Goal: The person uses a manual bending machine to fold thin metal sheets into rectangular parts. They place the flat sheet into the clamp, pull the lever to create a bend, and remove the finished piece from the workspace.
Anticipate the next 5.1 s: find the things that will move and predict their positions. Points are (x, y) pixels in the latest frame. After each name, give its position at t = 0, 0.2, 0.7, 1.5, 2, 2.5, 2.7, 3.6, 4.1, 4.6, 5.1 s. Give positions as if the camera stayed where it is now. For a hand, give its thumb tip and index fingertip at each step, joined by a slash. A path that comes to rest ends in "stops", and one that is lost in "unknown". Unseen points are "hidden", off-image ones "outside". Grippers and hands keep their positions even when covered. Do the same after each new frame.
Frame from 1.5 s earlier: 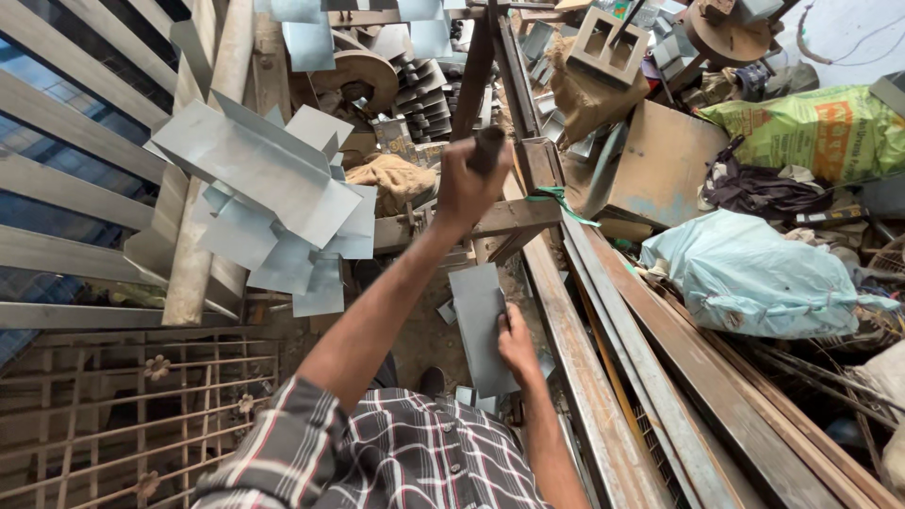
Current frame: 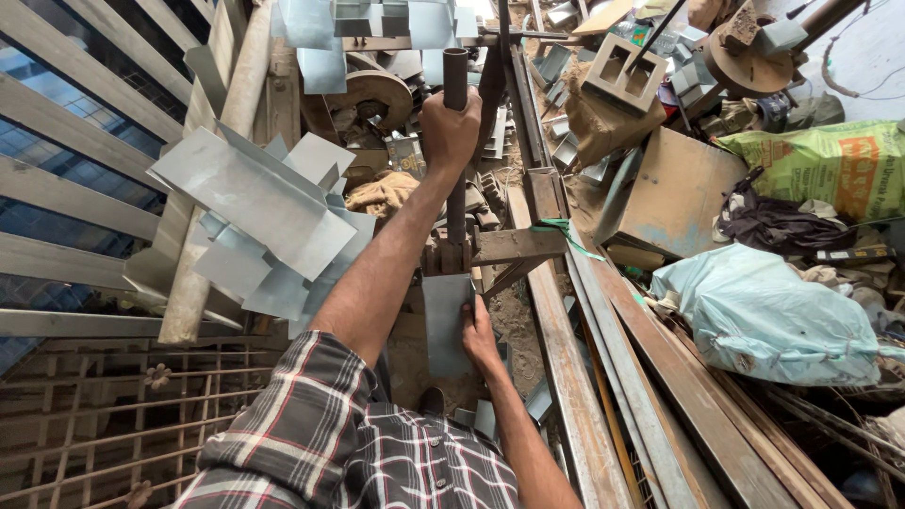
rusty pipe lever of the bending machine: (455, 156) (454, 155) (452, 154) (454, 156) (451, 160) (459, 193) (467, 196) (463, 295) (465, 352) (447, 339) (460, 334)
galvanized sheet metal piece with folded sides: (448, 322) (448, 322) (450, 319) (448, 320) (446, 314) (427, 357) (427, 357) (427, 357) (427, 357) (427, 357) (438, 309)
left hand: (474, 89)/(471, 114) (471, 89)/(470, 115) (468, 88)/(468, 114) (470, 93)/(470, 119) (476, 110)/(469, 140) (495, 169)/(482, 187) (498, 181)/(485, 172) (494, 280)/(492, 268) (510, 348)/(501, 341) (489, 356)/(475, 338) (502, 345)/(486, 343)
right hand: (466, 304)/(462, 295) (466, 300)/(461, 293) (466, 299)/(462, 293) (466, 299)/(462, 289) (471, 308)/(470, 296) (486, 253)/(489, 257) (541, 147)/(518, 130) (473, 271)/(454, 287) (481, 366)/(463, 379) (548, 360)/(511, 345) (464, 336)/(477, 316)

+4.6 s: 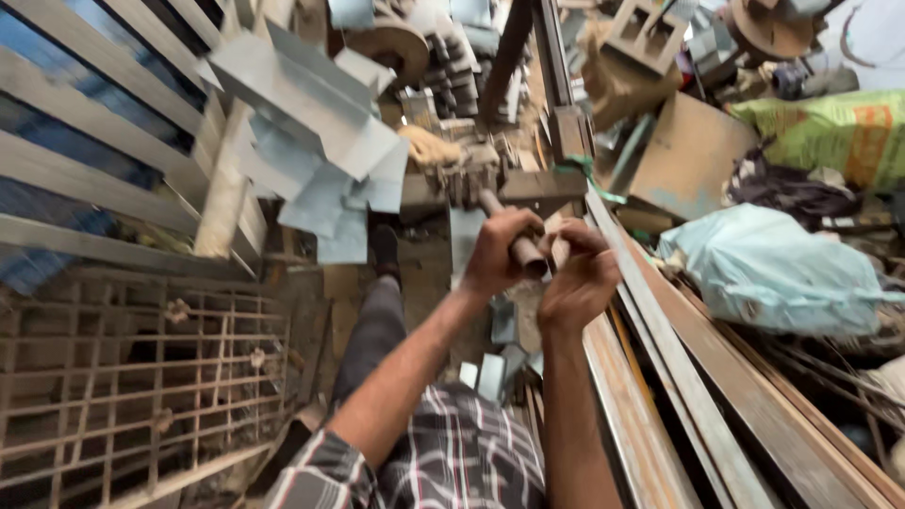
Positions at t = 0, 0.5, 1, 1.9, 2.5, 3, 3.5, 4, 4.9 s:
rusty pipe lever of the bending machine: (511, 233) (519, 235) (528, 219) (539, 100) (530, 72) (532, 75) (536, 73) (531, 92) (524, 77)
galvanized sheet metal piece with folded sides: (467, 243) (479, 241) (483, 249) (499, 256) (510, 219) (512, 223) (505, 229) (513, 241) (499, 246)
left hand: (550, 251)/(539, 233) (561, 246)/(545, 244) (563, 217)/(554, 220) (578, 56)/(569, 75) (562, 17)/(557, 39) (565, 20)/(560, 41) (566, 18)/(561, 40) (561, 34)/(557, 53) (551, 17)/(549, 36)
right hand: (609, 255)/(573, 242) (503, 265)/(516, 252) (507, 268)/(513, 261) (529, 262)/(527, 241) (475, 214)/(533, 191) (484, 216)/(508, 213) (471, 226)/(477, 224) (476, 237)/(483, 233) (463, 245)/(486, 243)

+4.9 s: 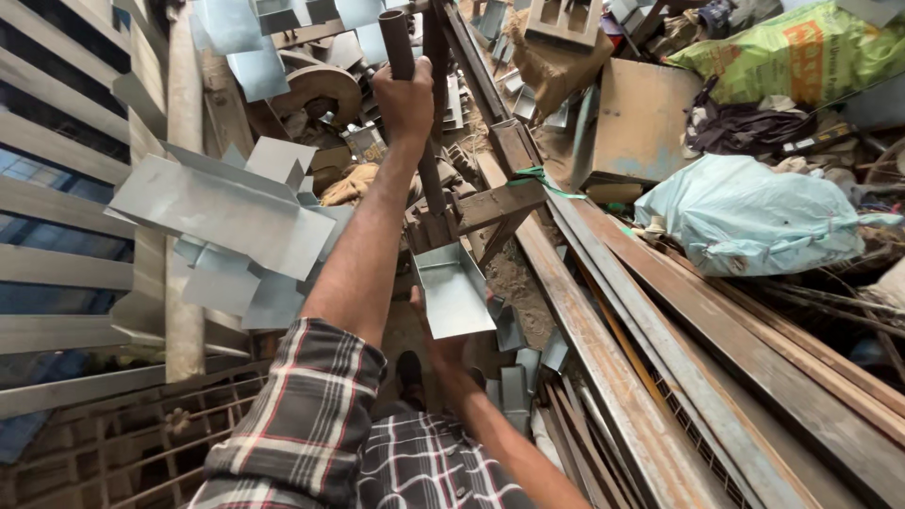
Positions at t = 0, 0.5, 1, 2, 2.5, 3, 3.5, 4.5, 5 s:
rusty pipe lever of the bending machine: (419, 124) (410, 120) (421, 117) (423, 117) (426, 122) (446, 157) (436, 151) (481, 293) (469, 274)
galvanized sheet metal piece with folded sides: (454, 293) (551, 300) (477, 319) (450, 287) (449, 286) (447, 285) (429, 319) (429, 319) (430, 282)
left hand: (423, 59)/(429, 78) (427, 65)/(428, 84) (420, 51)/(423, 69) (424, 49)/(427, 70) (434, 59)/(436, 86) (462, 126)/(453, 148) (460, 167)/(426, 134) (517, 324)/(490, 329) (500, 287)/(477, 300)
right hand: (419, 301)/(442, 290) (593, 301)/(538, 289) (499, 310)/(490, 280) (463, 262)/(460, 244) (467, 263)/(462, 245) (465, 269)/(468, 260) (412, 56)/(387, 97) (480, 346)/(464, 358) (465, 326)/(466, 308)

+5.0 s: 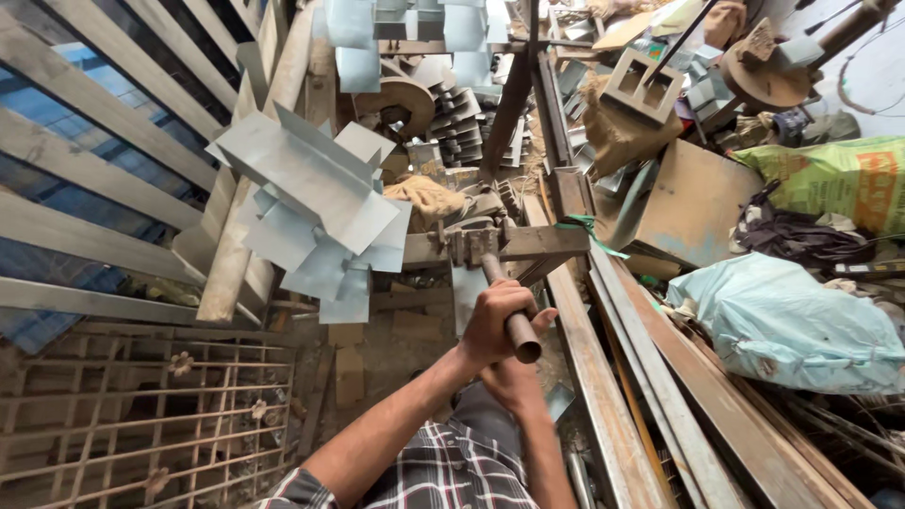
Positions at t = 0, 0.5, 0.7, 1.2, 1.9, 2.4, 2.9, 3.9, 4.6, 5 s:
rusty pipe lever of the bending machine: (506, 301) (519, 242) (511, 190) (517, 181) (510, 172) (506, 284) (505, 328) (513, 336) stops
galvanized sheet metal piece with folded sides: (468, 297) (489, 302) (485, 298) (488, 307) (474, 330) (516, 380) hidden hidden hidden hidden
galvanized sheet metal piece with folded sides: (307, 180) (307, 180) (307, 180) (307, 180) (307, 180) (307, 180) (307, 180) (328, 175) (543, 297) (606, 319)
left hand: (551, 312)/(525, 318) (561, 226)/(543, 244) (548, 167)/(538, 189) (548, 156)/(537, 181) (541, 135)/(532, 157) (549, 284)/(525, 291) (529, 356)/(529, 347) (297, 195)/(314, 182) (493, 276)/(519, 283) (498, 310)/(555, 299)
right hand: (493, 347)/(498, 331) (480, 349)/(475, 320) (480, 336)/(471, 311) (470, 343)/(475, 318) (484, 369)/(488, 335) (506, 411)/(522, 390) (549, 441)/(571, 424) (517, 373)/(519, 360) (663, 287)/(586, 265) (630, 321)/(632, 308)

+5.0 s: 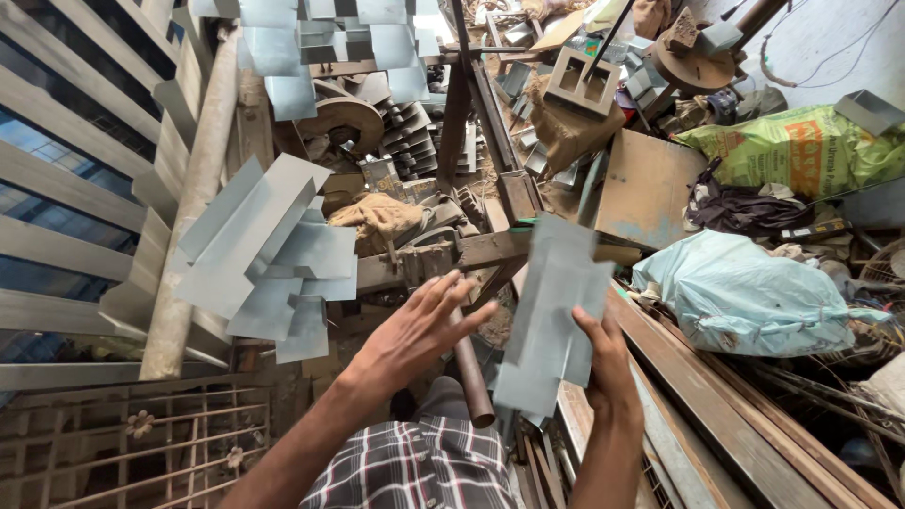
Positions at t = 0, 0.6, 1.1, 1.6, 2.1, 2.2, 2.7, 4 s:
rusty pipe lever of the bending machine: (465, 353) (454, 277) (433, 179) (427, 155) (420, 155) (422, 154) (423, 156) (425, 167)
galvanized sheet metal piece with folded sides: (554, 314) (506, 370) (504, 364) (474, 357) (444, 350) (443, 349) (438, 337) (435, 332)
left hand: (445, 327)/(495, 308) (488, 279)/(472, 290) (451, 127)/(449, 155) (433, 99)/(436, 120) (422, 98)/(428, 116) (424, 99)/(431, 117) (426, 96)/(430, 117) (436, 117)/(436, 141)
right hand: (574, 314)/(577, 299) (527, 344)/(535, 331) (526, 351)/(529, 331) (493, 334)/(489, 321) (462, 326)/(456, 315) (461, 323)/(454, 314) (454, 308)/(447, 301) (453, 304)/(460, 295)

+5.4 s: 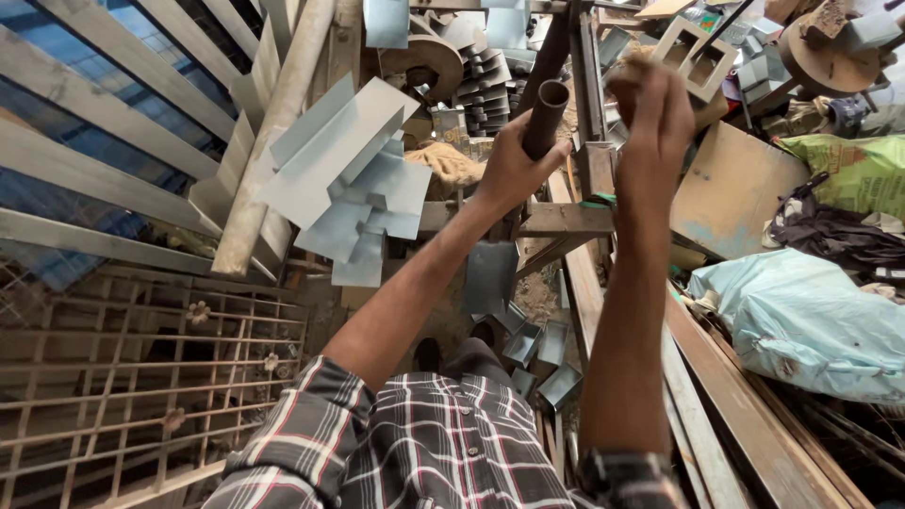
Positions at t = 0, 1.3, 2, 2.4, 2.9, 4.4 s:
rusty pipe lever of the bending machine: (526, 156) (509, 289) (511, 287) (517, 280) (524, 263) (531, 110)
left hand: (568, 142)/(548, 143) (531, 283)/(521, 279) (544, 298)/(520, 295) (550, 295)/(533, 288) (557, 268)/(536, 270) (563, 69)/(557, 81)
right hand: (650, 90)/(621, 83) (524, 289)/(503, 315) (522, 311)/(503, 345) (627, 299)/(564, 279) (502, 303)/(520, 287) (459, 286)/(485, 258)

